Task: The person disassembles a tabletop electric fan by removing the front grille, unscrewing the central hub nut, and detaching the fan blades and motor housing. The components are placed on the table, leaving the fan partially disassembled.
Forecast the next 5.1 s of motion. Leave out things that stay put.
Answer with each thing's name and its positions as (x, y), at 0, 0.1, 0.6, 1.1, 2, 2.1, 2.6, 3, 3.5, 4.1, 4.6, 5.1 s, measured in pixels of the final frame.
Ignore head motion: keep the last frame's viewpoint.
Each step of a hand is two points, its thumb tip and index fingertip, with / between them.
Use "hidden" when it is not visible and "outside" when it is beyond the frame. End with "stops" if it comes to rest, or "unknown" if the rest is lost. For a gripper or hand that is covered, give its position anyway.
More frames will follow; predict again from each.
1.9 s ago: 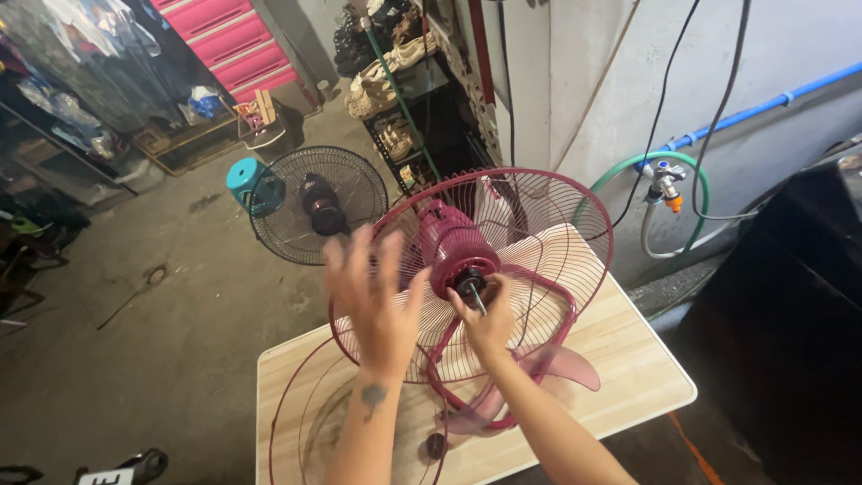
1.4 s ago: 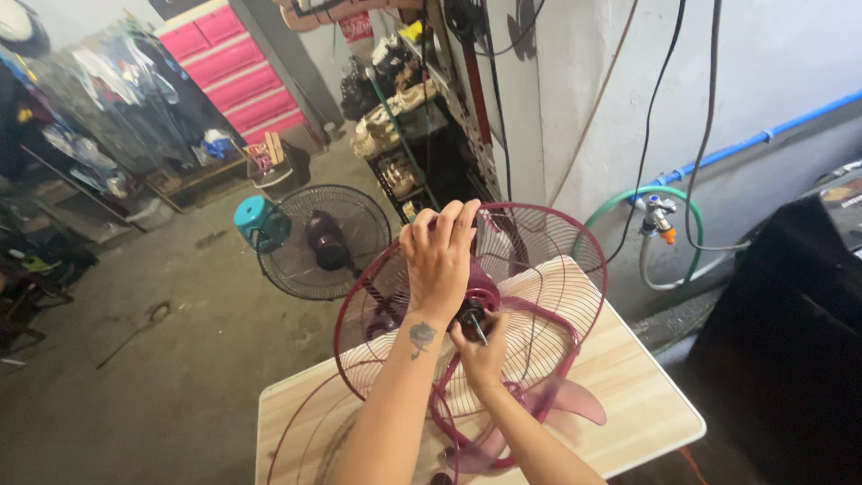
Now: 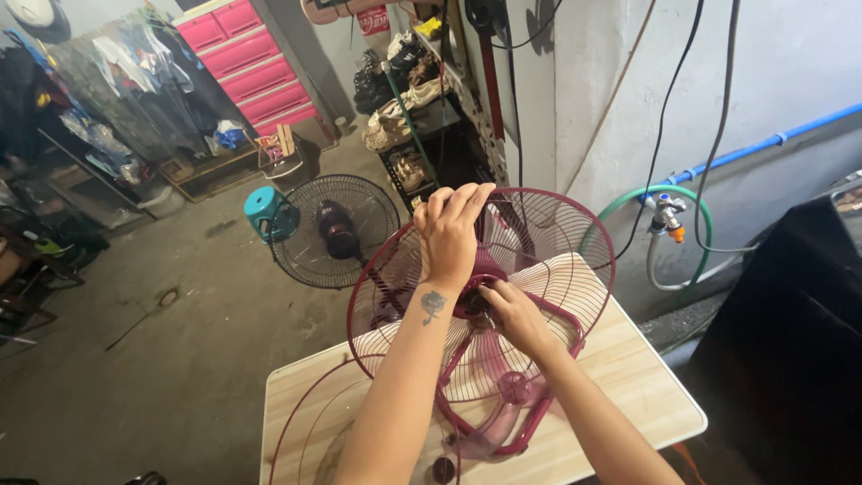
right hand: (489, 316)/(480, 286) (494, 316)/(480, 287) (459, 304)/(491, 288) (473, 315)/(471, 293) (469, 310)/(492, 303) (470, 299)/(490, 297) (466, 314)/(482, 284) (485, 307)/(497, 293) (461, 302)/(489, 286) (484, 318)/(503, 293) (460, 313)/(491, 293) (472, 315)/(489, 284)

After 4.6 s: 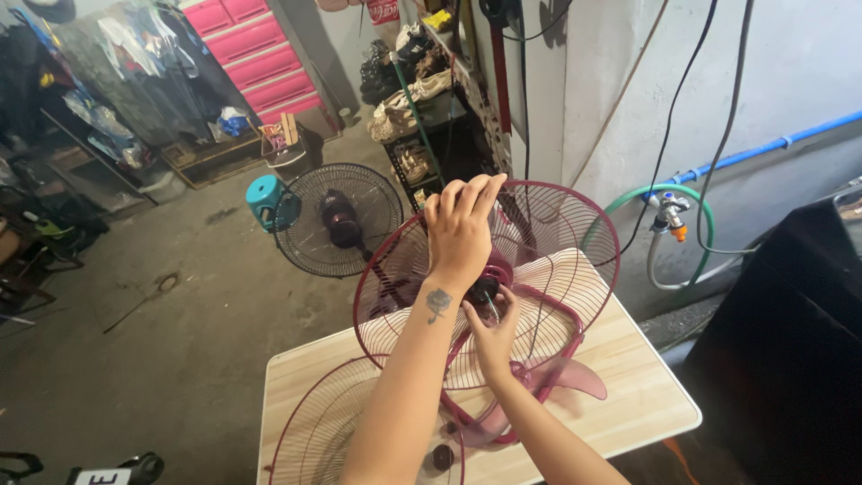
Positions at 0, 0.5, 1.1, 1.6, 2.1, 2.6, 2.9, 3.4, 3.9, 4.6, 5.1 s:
left hand: (480, 212)/(500, 176) (481, 210)/(500, 174) (476, 293)/(481, 278) (472, 301)/(464, 295) (467, 300)/(454, 289) (475, 298)/(466, 293) (470, 297)/(458, 291) (472, 291)/(467, 279) (472, 298)/(460, 290) (471, 292)/(466, 283) (467, 347)/(453, 343)
right hand: (467, 306)/(498, 287) (479, 308)/(497, 278) (481, 309)/(501, 290) (496, 297)/(500, 282) (491, 289)/(485, 274) (497, 303)/(497, 292) (493, 295)/(495, 286) (494, 290)/(498, 276) (494, 295)/(497, 280) (498, 293)/(501, 276) (495, 300)/(497, 289)

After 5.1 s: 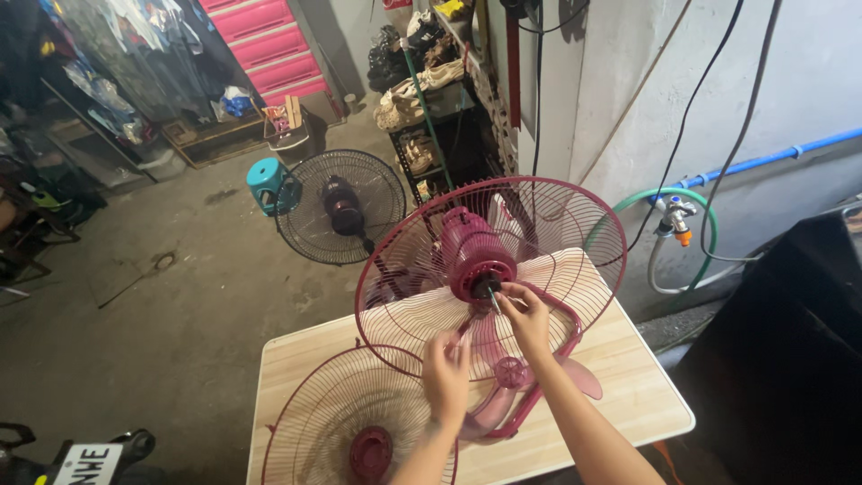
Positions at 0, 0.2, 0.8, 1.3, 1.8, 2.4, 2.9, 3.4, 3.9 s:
maroon front fan grille: (366, 442) (366, 442) (335, 428) (324, 420) stops
left hand: (470, 345)/(457, 340) (466, 437)/(443, 405) (416, 469)/(403, 440) (460, 341)/(455, 329) (491, 290)/(490, 277) (486, 291)/(477, 272) (482, 294)/(474, 280) (481, 293)/(473, 286) (484, 299)/(475, 292)
right hand: (500, 297)/(502, 286) (500, 292)/(503, 279) (499, 292)/(502, 276) (500, 295)/(500, 276) (503, 288)/(523, 265) (499, 295)/(504, 279) (502, 298)/(507, 284) (504, 296)/(505, 285) (506, 290)/(503, 278)

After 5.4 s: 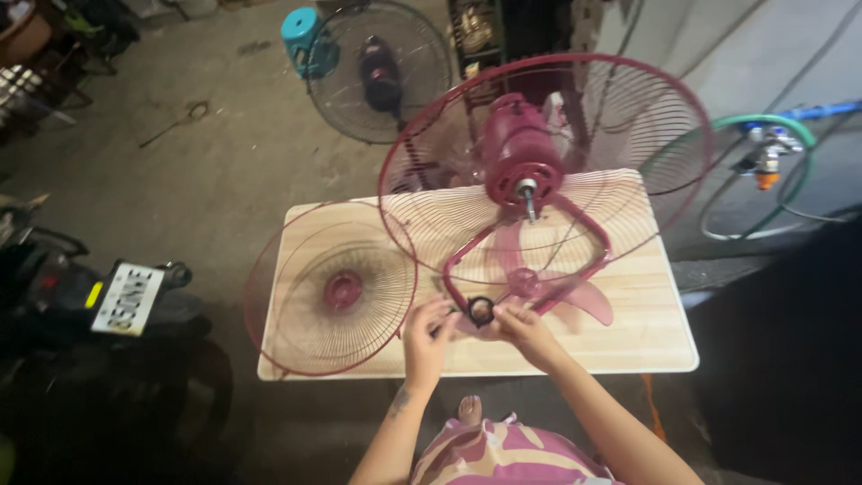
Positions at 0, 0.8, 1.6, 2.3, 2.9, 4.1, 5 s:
maroon rear fan grille: (539, 168) (539, 168) (539, 168) (539, 168) (532, 176) (535, 190) (450, 267)
black ring nut: (481, 311) (456, 347) (458, 336) stops
left hand: (455, 319)/(445, 304) (428, 362)/(428, 353) (414, 272)/(385, 253) (403, 194)/(377, 164) (417, 229)/(408, 206) (406, 250)/(408, 254) (323, 379)/(330, 357)
right hand: (502, 309)/(494, 317) (460, 346)/(463, 343) (497, 337)/(494, 334) (580, 225)/(584, 217) (656, 210)/(677, 182) (676, 227)/(679, 202) (618, 250)/(607, 218)

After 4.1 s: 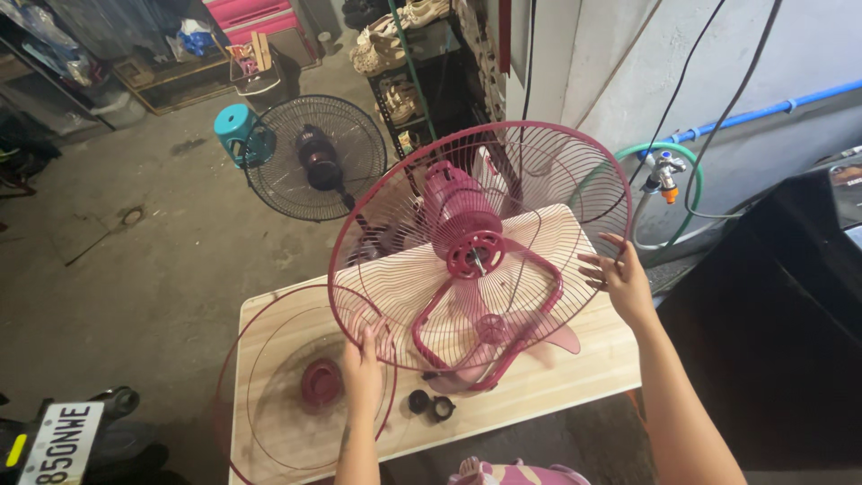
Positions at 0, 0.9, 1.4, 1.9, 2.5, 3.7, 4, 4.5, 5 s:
maroon rear fan grille: (478, 249) (413, 338) (273, 420) (284, 378) (303, 369) (307, 375) stops
left hand: (368, 331)/(371, 334) outside/(305, 467) outside outside (228, 455)/(239, 461) (234, 460)/(215, 464) (233, 463)/(204, 474) (243, 468)/(210, 480) (262, 472)/outside
right hand: (606, 259)/(602, 238) (561, 293)/(545, 265) (392, 351)/(390, 367) (365, 392)/(370, 374) (373, 402)/(369, 390) (371, 403)/(373, 404) (373, 410)/(384, 396) (432, 377)/(433, 365) (470, 375)/(472, 364)

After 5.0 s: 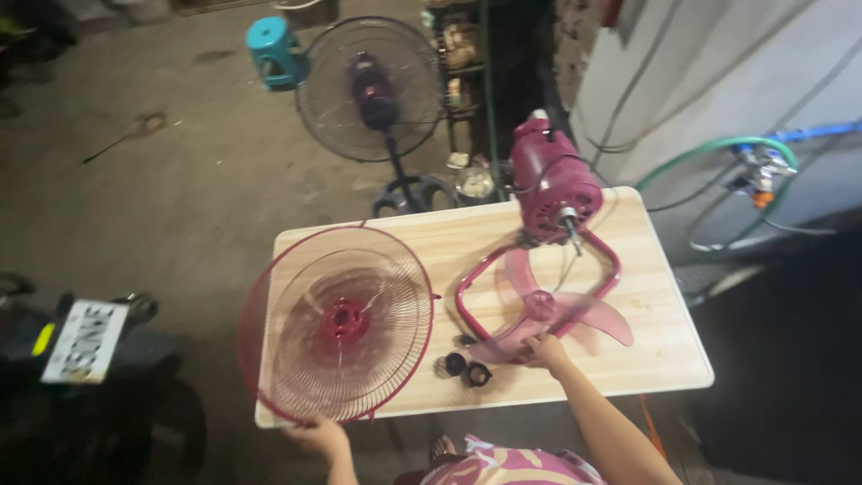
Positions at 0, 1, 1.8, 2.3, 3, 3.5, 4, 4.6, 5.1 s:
translucent pink fan blade: (540, 306) (344, 298) (335, 296) (345, 312) stops
maroon fan motor with stand: (554, 182) (554, 182) (554, 182) (549, 176) (568, 169) (618, 174) (635, 167) (621, 184) (623, 214)
left hand: (302, 409)/(274, 418) (307, 388)/(278, 398) (334, 302)/(305, 287) (532, 195)/(512, 190) (596, 189)/(540, 179) (624, 187)/(577, 153) (638, 210)/(565, 157) (611, 223)/(569, 157) (574, 233)/(589, 153)
right hand: (516, 347)/(516, 336) (355, 329)/(359, 332) (381, 294)/(378, 285) (603, 162)/(610, 140) (593, 205)/(591, 184) (589, 237)/(616, 200) (691, 171)/(677, 168) (667, 183)/(643, 177) (640, 267)/(657, 235)

